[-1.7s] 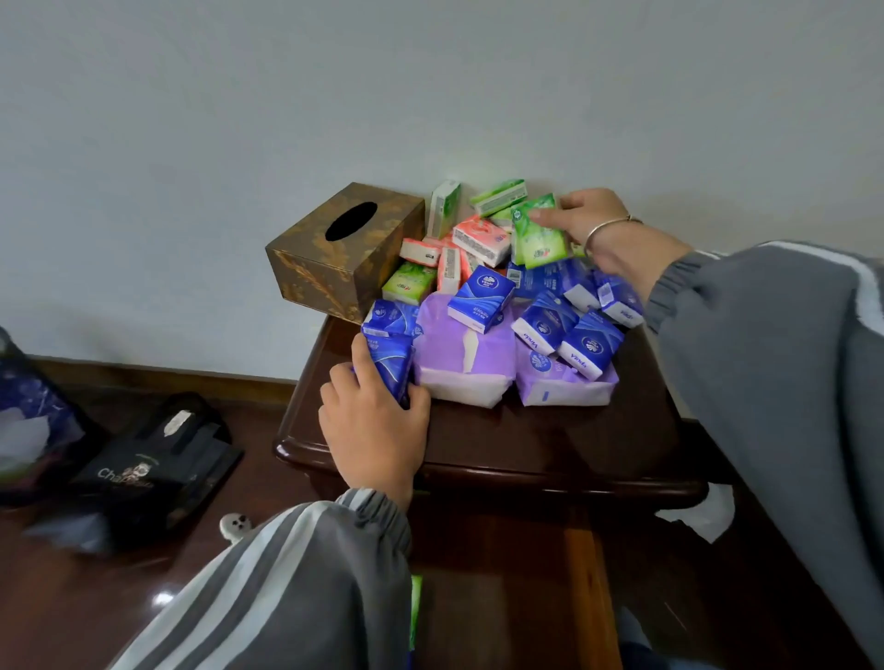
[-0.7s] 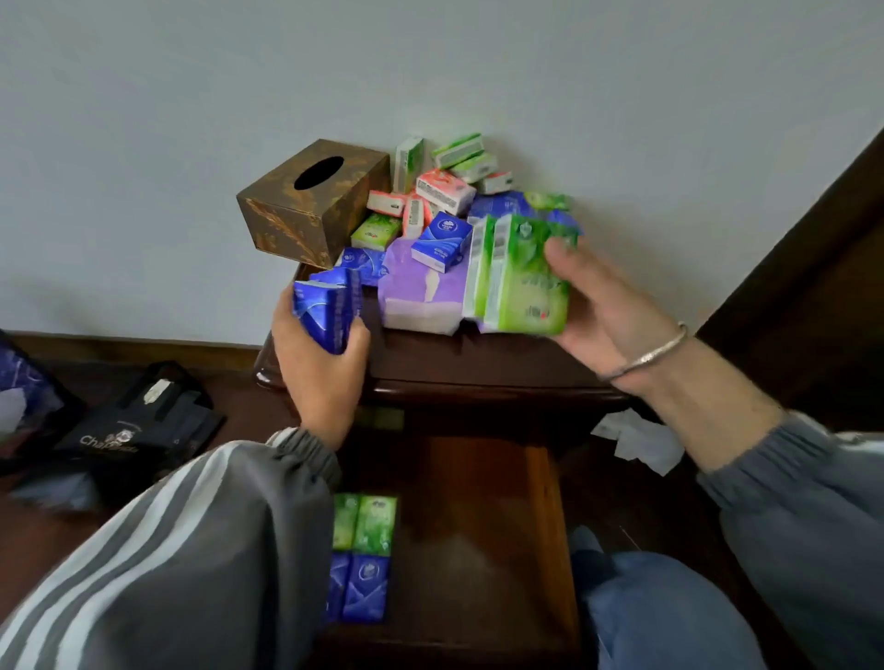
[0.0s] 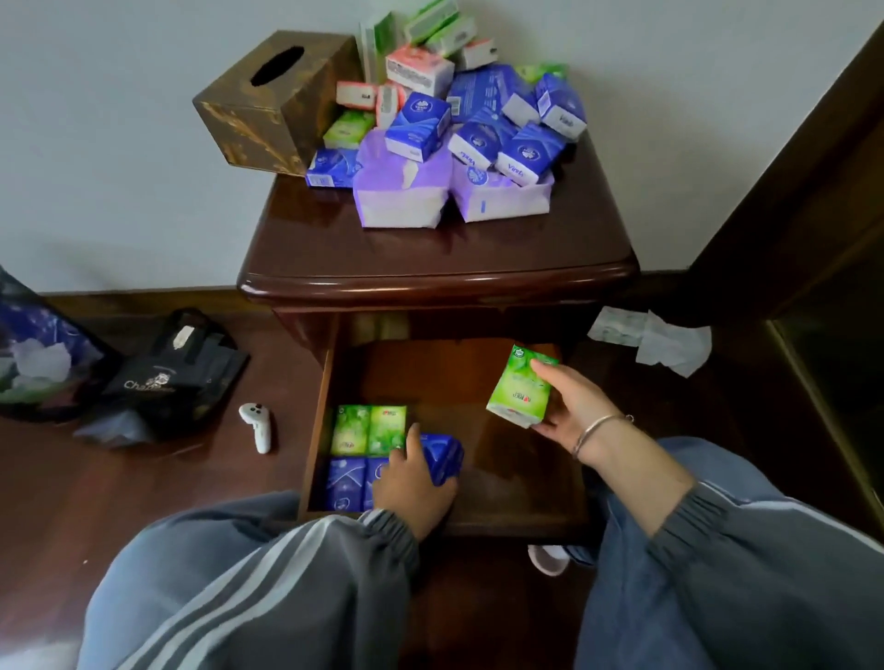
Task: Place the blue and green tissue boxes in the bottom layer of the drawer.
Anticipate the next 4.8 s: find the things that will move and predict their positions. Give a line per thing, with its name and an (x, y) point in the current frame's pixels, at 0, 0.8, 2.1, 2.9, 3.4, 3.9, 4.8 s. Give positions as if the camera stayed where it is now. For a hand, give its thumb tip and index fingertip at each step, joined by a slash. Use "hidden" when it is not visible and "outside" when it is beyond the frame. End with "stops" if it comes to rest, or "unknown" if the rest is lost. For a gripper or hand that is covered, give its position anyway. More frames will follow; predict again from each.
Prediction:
pair of blue tissue packs: (441, 457) (449, 485) (423, 479) stops
pair of green tissue packs: (522, 387) (517, 384) (441, 414) (424, 433) stops
left hand: (456, 474)/(412, 421) (461, 478)/(453, 439) (326, 429)/(326, 439) (325, 414)/(328, 435) (324, 410)/(329, 430) (210, 294)/(212, 274) (442, 128)/(390, 100)
right hand: (527, 365)/(527, 362) (518, 361)/(523, 362) (442, 400)/(450, 391) (424, 416)/(428, 413) (429, 407)/(448, 383) (629, 220)/(652, 205) (603, 208)/(618, 226)

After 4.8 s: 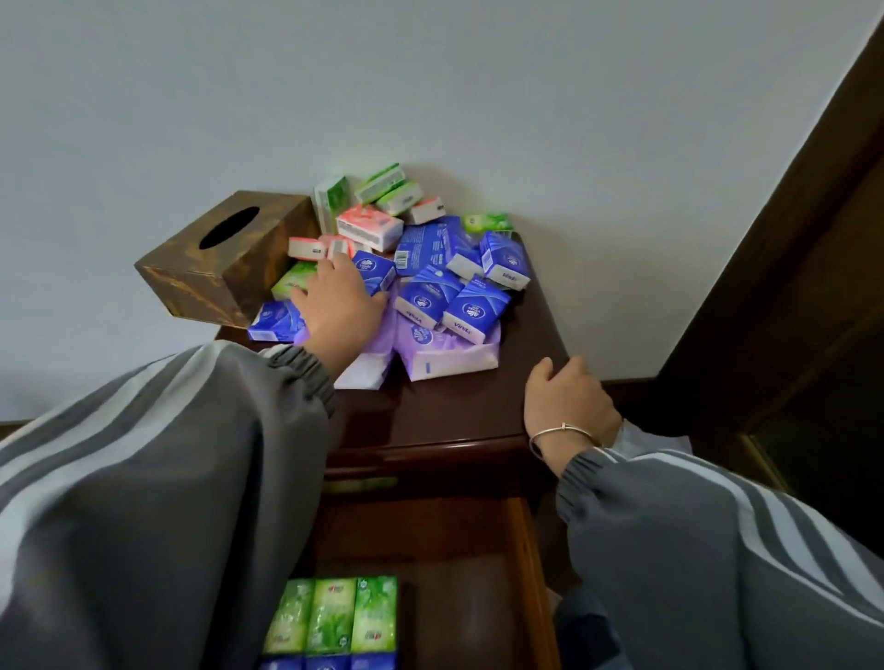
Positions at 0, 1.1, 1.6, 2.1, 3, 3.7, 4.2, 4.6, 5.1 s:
pair of blue tissue packs: (372, 272) (424, 289) (415, 276) (209, 372) (231, 351) (223, 349) (225, 351) (228, 547) outside
pair of green tissue packs: (389, 191) (389, 191) (389, 191) (389, 191) (385, 189) (384, 170) (370, 193) (447, 562) (445, 589)
left hand: (388, 284)/(336, 258) (442, 284)/(412, 279) (438, 263)/(409, 264) (209, 348)/(232, 345) (237, 337)/(242, 332) (229, 333)/(231, 330) (228, 335)/(227, 335) (236, 533)/(247, 515) (382, 658)/(368, 651)
right hand: (553, 360)/(571, 374) (551, 361)/(570, 374) (553, 361)/(572, 374) (554, 362)/(574, 374) (392, 205)/(380, 158) (392, 181)/(379, 156) (399, 226)/(392, 185) (480, 621)/(466, 570) (461, 600)/(455, 569)

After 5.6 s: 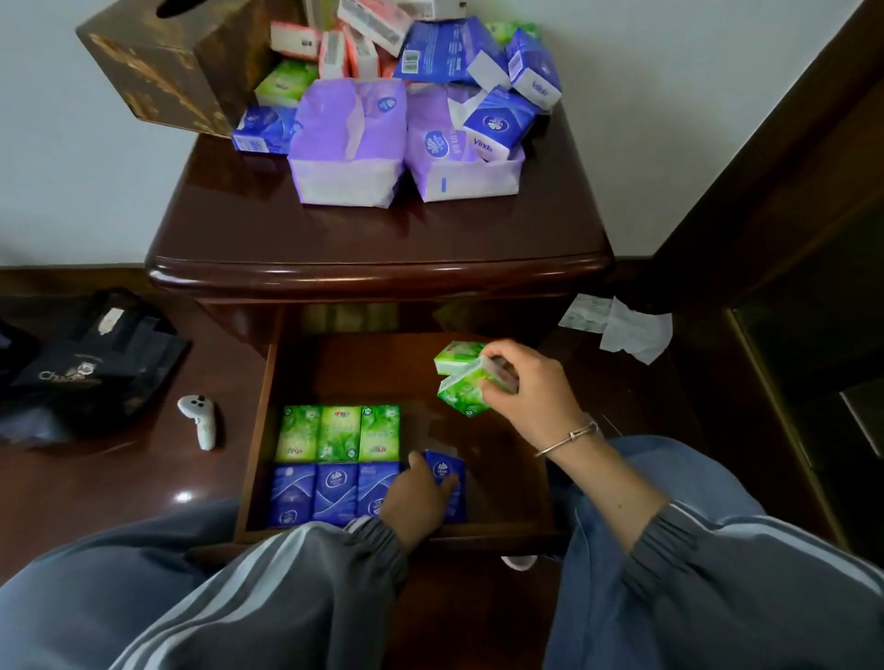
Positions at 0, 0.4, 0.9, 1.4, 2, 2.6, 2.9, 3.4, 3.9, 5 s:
pair of blue tissue packs: (443, 485) (445, 484) (442, 489) (433, 489) (422, 490) stops
pair of green tissue packs: (467, 377) (467, 371) (478, 372) (478, 372) (434, 409) (428, 401) (425, 404) (434, 423) (427, 429) (418, 430)
left hand: (454, 472)/(420, 460) (426, 463)/(426, 427) (440, 470)/(432, 444) (461, 486)/(442, 474) (377, 396)/(383, 408) (283, 409)/(258, 383) (283, 421)/(271, 415) (286, 424)/(269, 406) (286, 424)/(266, 407) (227, 337)/(233, 324)
right hand: (483, 381)/(480, 356) (483, 374)/(482, 349) (492, 370)/(494, 349) (494, 371)/(492, 349) (453, 407)/(445, 381) (436, 372)/(431, 359) (426, 378)/(417, 374) (424, 402)/(427, 401) (416, 397)/(423, 402) (586, 236)/(605, 214)

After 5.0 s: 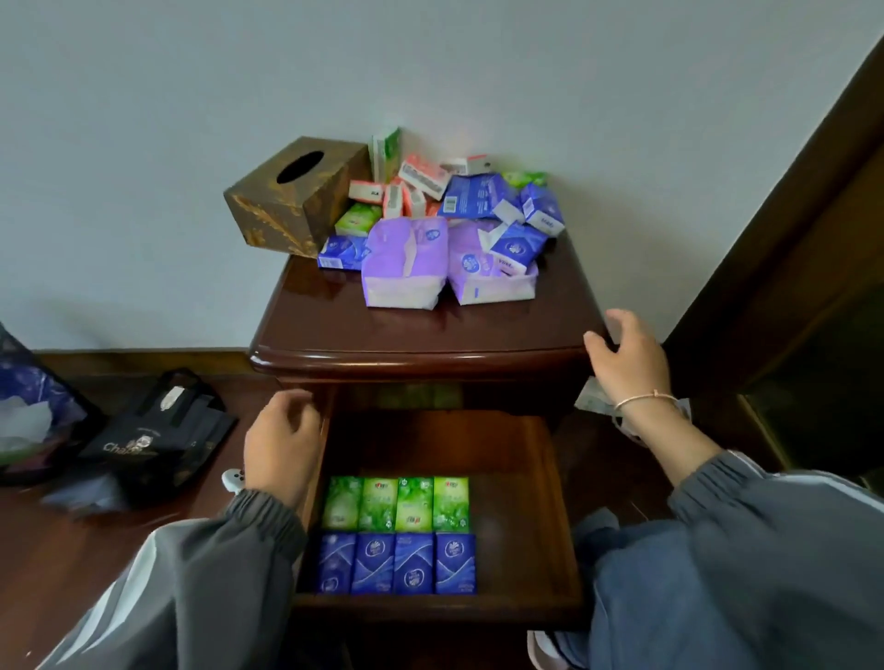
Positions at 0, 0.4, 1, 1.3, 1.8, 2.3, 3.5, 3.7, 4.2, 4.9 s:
pair of blue tissue packs: (525, 206) (525, 206) (539, 200) (532, 198) (465, 168) (402, 272) (421, 232) (421, 234) (411, 213) (368, 505)
pair of green tissue packs: (525, 180) (525, 180) (525, 180) (525, 180) (525, 180) (525, 180) (525, 181) (528, 183) (632, 175) (499, 492)
left hand: (305, 409)/(308, 399) (468, 264)/(466, 261) (572, 206)/(524, 174) (554, 218)/(520, 183) (494, 156)/(455, 153) (421, 249)/(403, 253) (432, 214)/(424, 213) (431, 216)/(421, 214) (429, 198)/(394, 197) (386, 491)/(373, 479)
right hand: (591, 332)/(605, 315) (582, 298)/(588, 323) (583, 302)/(598, 304) (583, 303)/(598, 302) (586, 303)/(591, 311) (585, 280)/(608, 259) (531, 204)/(535, 174) (528, 204)/(545, 178) (604, 185)/(621, 170) (484, 513)/(517, 490)

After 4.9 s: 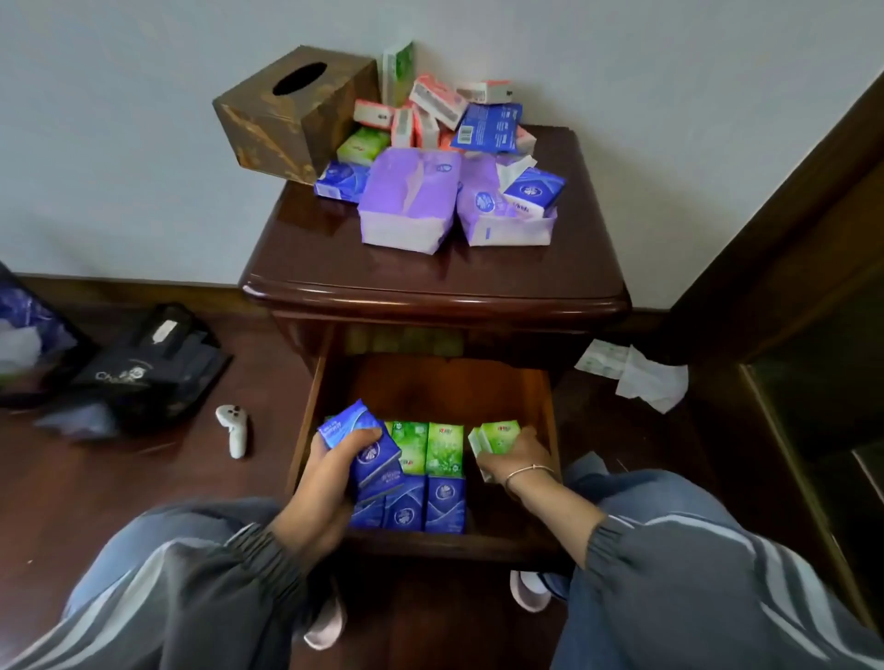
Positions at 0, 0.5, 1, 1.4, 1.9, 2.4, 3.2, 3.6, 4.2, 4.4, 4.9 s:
pair of blue tissue packs: (362, 445) (376, 432) (381, 431) (385, 433) (426, 474) (505, 496) (504, 508) (501, 509) (496, 509) (487, 500) (486, 509)
pair of green tissue packs: (495, 442) (490, 454) (482, 449) (481, 453) (475, 447) (466, 439) stops
left hand: (382, 433)/(369, 420) (397, 426)/(385, 416) (403, 424)/(391, 415) (406, 426)/(391, 416) (446, 490)/(410, 429) (413, 460)/(401, 443) (343, 465)/(300, 433) (346, 465)/(295, 430) stops
right hand: (478, 460)/(512, 441) (481, 452)/(515, 439) (476, 447)/(491, 444) (476, 426)/(487, 422) (413, 457)/(416, 438) (494, 480)/(507, 481) (509, 508)/(495, 493) (505, 511)/(497, 493) (500, 514)/(498, 479) (493, 515)/(499, 476) (508, 435)/(519, 429)

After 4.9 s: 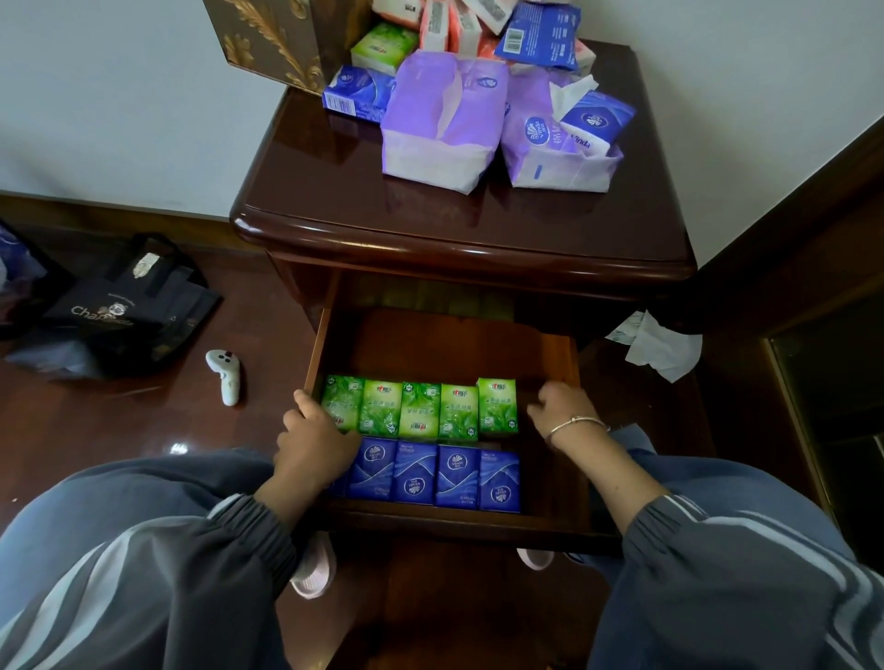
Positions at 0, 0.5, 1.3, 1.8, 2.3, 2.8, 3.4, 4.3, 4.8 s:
green tissue pack: (384, 47) (384, 47) (384, 47) (384, 47) (387, 32) (399, 38) outside outside outside
left hand: (352, 429)/(294, 387) (352, 431)/(293, 389) (310, 316)/(292, 259) (367, 67)/(359, 24) (411, 38)/(396, 39) (418, 49)/(387, 21) outside outside outside
right hand: (527, 405)/(538, 398) (486, 420)/(493, 404) (680, 207)/(706, 173) (645, 157)/(663, 161) (637, 164)/(668, 159) (636, 166)/(668, 158) (663, 150)/(693, 139) outside outside

